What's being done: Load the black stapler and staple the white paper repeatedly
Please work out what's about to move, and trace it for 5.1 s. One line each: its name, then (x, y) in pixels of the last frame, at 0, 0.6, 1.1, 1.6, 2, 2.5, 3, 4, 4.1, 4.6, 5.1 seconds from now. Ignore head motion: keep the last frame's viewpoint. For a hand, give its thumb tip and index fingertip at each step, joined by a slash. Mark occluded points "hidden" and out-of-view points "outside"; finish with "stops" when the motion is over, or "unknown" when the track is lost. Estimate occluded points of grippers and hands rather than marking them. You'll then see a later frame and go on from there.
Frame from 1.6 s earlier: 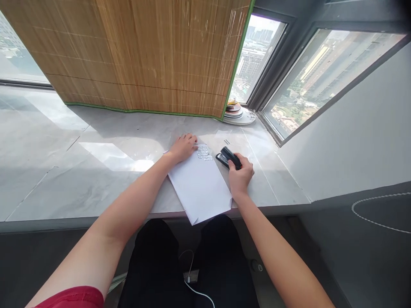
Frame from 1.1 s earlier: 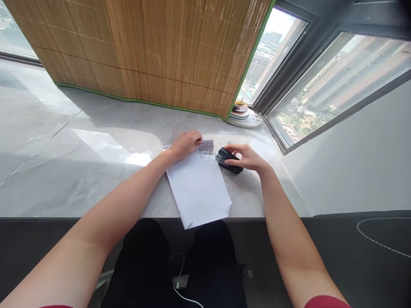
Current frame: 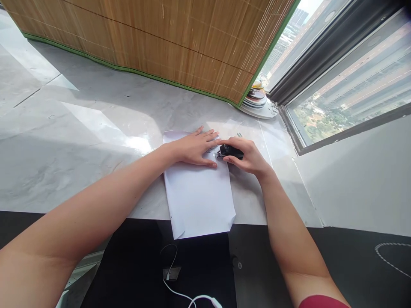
black stapler: (231, 153) (229, 152) (226, 153) (226, 154) (224, 155) (234, 150) (241, 147) (233, 161) (235, 162) (233, 164) (199, 155)
white paper: (199, 187) (203, 189) (204, 190) (205, 190) (204, 189) (203, 187) (201, 184) (231, 191) (234, 192) (232, 189) (199, 182)
right hand: (223, 156)/(217, 147) (223, 153)/(215, 143) (223, 155)/(213, 144) (222, 155)/(213, 146) (220, 156)/(212, 150) (228, 151)/(222, 145) (238, 153)/(239, 146) (231, 168)/(235, 168) (234, 168)/(239, 167) (236, 143)/(236, 132) (203, 138)/(205, 128)

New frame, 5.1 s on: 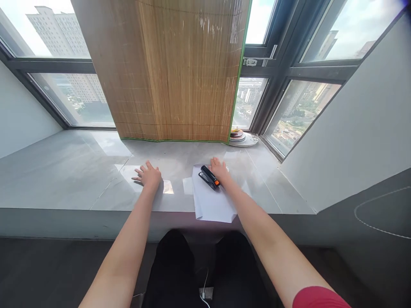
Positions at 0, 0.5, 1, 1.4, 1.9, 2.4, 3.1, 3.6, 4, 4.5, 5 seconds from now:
black stapler: (209, 177) (171, 174) (171, 174) (171, 174) (194, 173) (203, 170) (210, 179) (211, 179) (211, 179) (210, 180) (195, 186)
white paper: (213, 196) (173, 191) (174, 190) (174, 190) (196, 190) (204, 190) stops
left hand: (157, 169)/(150, 164) (145, 177)/(142, 173) (146, 178)/(143, 174) (145, 177)/(142, 175) (145, 177)/(143, 174) (146, 177)/(143, 174) (146, 177)/(142, 175) (170, 168)/(180, 165) (175, 175)/(186, 170) (175, 175)/(186, 171) (171, 177)/(187, 170)
right hand: (209, 166)/(210, 160) (175, 162)/(176, 156) (238, 170)/(238, 172) (186, 173)/(186, 171) (195, 179)/(198, 179) (206, 175)/(205, 168) (223, 180)/(222, 174) (227, 184)/(220, 180) (229, 183)/(221, 181) (210, 183)/(210, 177) (202, 189)/(193, 187)

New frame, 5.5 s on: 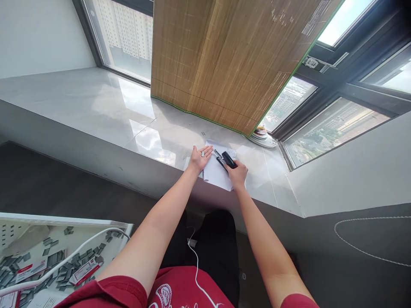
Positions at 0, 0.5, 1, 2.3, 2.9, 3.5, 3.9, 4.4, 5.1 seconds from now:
strip of staples: (203, 133) (203, 133) (203, 133) hidden hidden (202, 137) (202, 143) (204, 141) (218, 156)
strip of staples: (204, 153) (224, 147) (247, 140) (246, 148) stops
left hand: (194, 146)/(207, 145) (195, 146)/(209, 145) (196, 145)/(207, 144) (201, 137)/(205, 135) (200, 138)/(203, 137) (199, 144)/(203, 137) (203, 146)/(203, 144) (205, 141)/(203, 139) (216, 156)/(219, 156)
right hand: (225, 162)/(229, 161) (201, 153)/(201, 153) (246, 141)/(243, 141) (242, 164)/(243, 159) (242, 163)/(242, 159) (244, 163)/(241, 159) (225, 166)/(227, 160) stops

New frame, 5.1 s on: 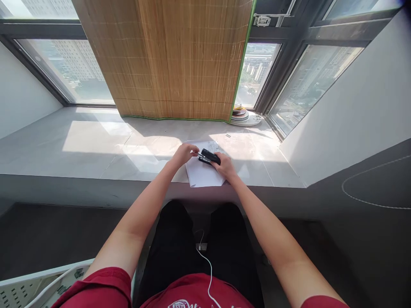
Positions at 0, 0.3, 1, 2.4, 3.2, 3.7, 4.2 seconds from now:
black stapler: (210, 157) (209, 157) (209, 157) (232, 153) (230, 152) (228, 150) (226, 150)
white paper: (205, 168) (205, 168) (205, 168) (205, 166) (210, 170) stops
left hand: (196, 155)/(200, 154) (197, 154)/(201, 154) (194, 156)/(197, 153) (205, 142)/(205, 142) (209, 142)/(211, 140) (222, 159)/(225, 147) (223, 159)/(226, 147)
right hand: (211, 162)/(211, 156) (211, 162)/(211, 156) (212, 162)/(210, 155) (233, 154)/(234, 152) (230, 151)/(225, 143) (230, 150)/(223, 142) (229, 151)/(221, 143)

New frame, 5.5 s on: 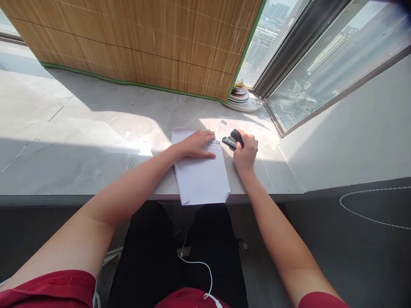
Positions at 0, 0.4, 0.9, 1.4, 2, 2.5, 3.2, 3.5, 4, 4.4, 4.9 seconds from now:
black stapler: (234, 140) (229, 138) (198, 146) (199, 148) (221, 147) (233, 151) (233, 151) (233, 151) (233, 151) (221, 148) (155, 147)
white paper: (201, 169) (198, 165) (197, 166) (197, 164) (218, 165) (231, 167) (231, 167) (231, 167) (231, 167) (217, 163) (150, 165)
left hand: (216, 158)/(218, 140) (169, 121)/(171, 115) (131, 141)/(124, 133) (130, 141)/(124, 134) (128, 141)/(122, 135) (126, 146)/(115, 134) (101, 143)/(72, 140) (101, 144)/(72, 140) (101, 143)/(74, 139) (101, 145)/(74, 140) (97, 145)/(75, 139)
right hand: (239, 144)/(236, 130) (236, 144)/(235, 131) (201, 151)/(199, 139) (241, 152)/(239, 161) (221, 155)/(220, 147) (263, 158)/(257, 161) (262, 157)/(257, 161) (262, 157)/(257, 161) (236, 139)/(230, 136) (211, 133)/(209, 125) (147, 129)/(147, 119)

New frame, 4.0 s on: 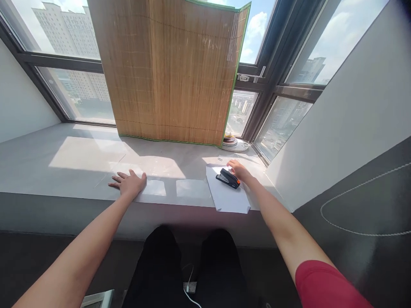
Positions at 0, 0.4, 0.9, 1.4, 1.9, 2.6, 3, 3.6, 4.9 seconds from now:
black stapler: (229, 178) (220, 177) (173, 176) (170, 177) (170, 177) (171, 175) (196, 175) (198, 177) (200, 180)
white paper: (228, 190) (218, 189) (168, 189) (167, 191) (167, 191) (171, 191) (195, 190) stops
left hand: (143, 173)/(128, 171) (143, 174)/(129, 171) (141, 174)/(129, 171) (140, 174)/(129, 171) (140, 174)/(129, 171) (141, 174)/(130, 171) (140, 174)/(129, 171) (141, 172)/(133, 171) (190, 189)/(187, 177)
right hand: (230, 170)/(226, 168) (212, 167)/(211, 161) (169, 165)/(170, 159) (214, 163)/(217, 169) (228, 170)/(230, 174) (172, 180)/(172, 175) (194, 178)/(196, 171) (223, 179)/(223, 185) (204, 184)/(206, 175)

